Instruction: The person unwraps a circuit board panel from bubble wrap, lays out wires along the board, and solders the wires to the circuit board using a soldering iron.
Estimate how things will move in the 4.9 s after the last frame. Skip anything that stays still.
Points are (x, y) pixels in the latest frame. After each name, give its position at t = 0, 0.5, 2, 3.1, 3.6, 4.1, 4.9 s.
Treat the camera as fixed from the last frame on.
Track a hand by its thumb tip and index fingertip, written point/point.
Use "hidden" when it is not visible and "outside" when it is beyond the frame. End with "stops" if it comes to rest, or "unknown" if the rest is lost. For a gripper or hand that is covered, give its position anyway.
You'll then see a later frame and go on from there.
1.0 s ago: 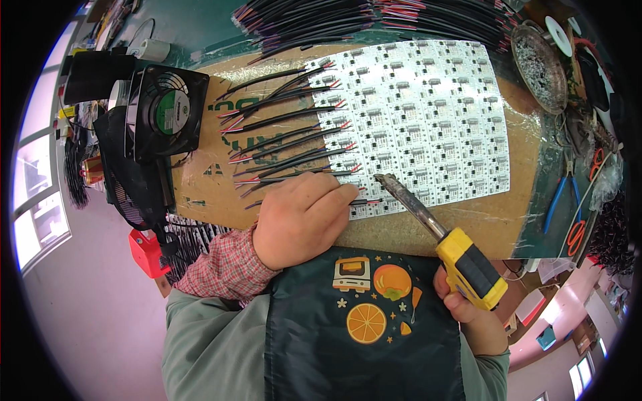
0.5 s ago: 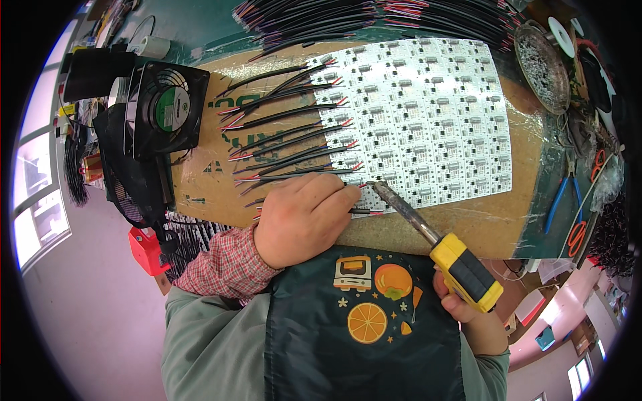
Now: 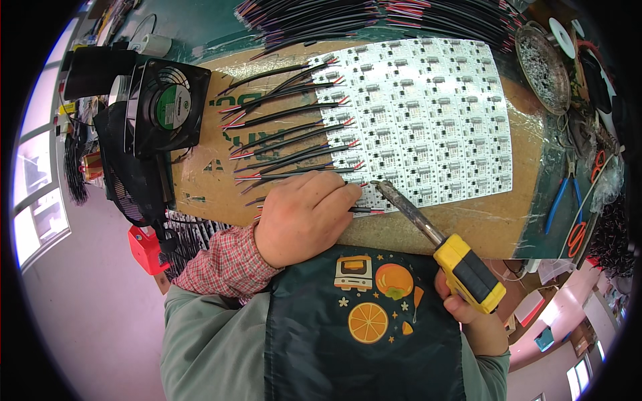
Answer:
yellow soldering iron: (451, 254) (451, 254) (452, 256) (454, 257) (458, 258) (461, 265) (451, 267)
short black cable with red leads: (320, 211) (320, 198) (322, 199) (324, 198) (316, 206) (315, 215) (313, 212)
left hand: (338, 210)/(354, 191) (336, 202)/(351, 187) (341, 200)/(353, 188) (344, 199)/(353, 186) (341, 203)/(356, 178) (339, 225)/(356, 215) (344, 221)/(360, 210)
right hand: (435, 306)/(439, 290) (438, 304)/(440, 287) (439, 306)/(442, 293) (440, 306)/(448, 299) (443, 307)/(449, 298) (446, 311)/(451, 298) (439, 316)/(439, 281)

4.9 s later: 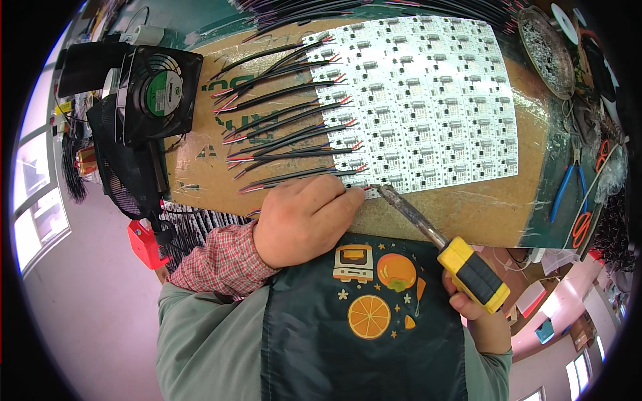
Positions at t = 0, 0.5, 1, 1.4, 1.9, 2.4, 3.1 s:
yellow soldering iron: (454, 256) (458, 258) (456, 258) (459, 261) (456, 261) (455, 260) (619, 191)
right hand: (443, 306)/(442, 270) (448, 307)/(441, 273) (447, 305)/(445, 272) (449, 308)/(443, 275) (444, 309)/(443, 274) (444, 308)/(443, 274) (598, 202)/(595, 161)

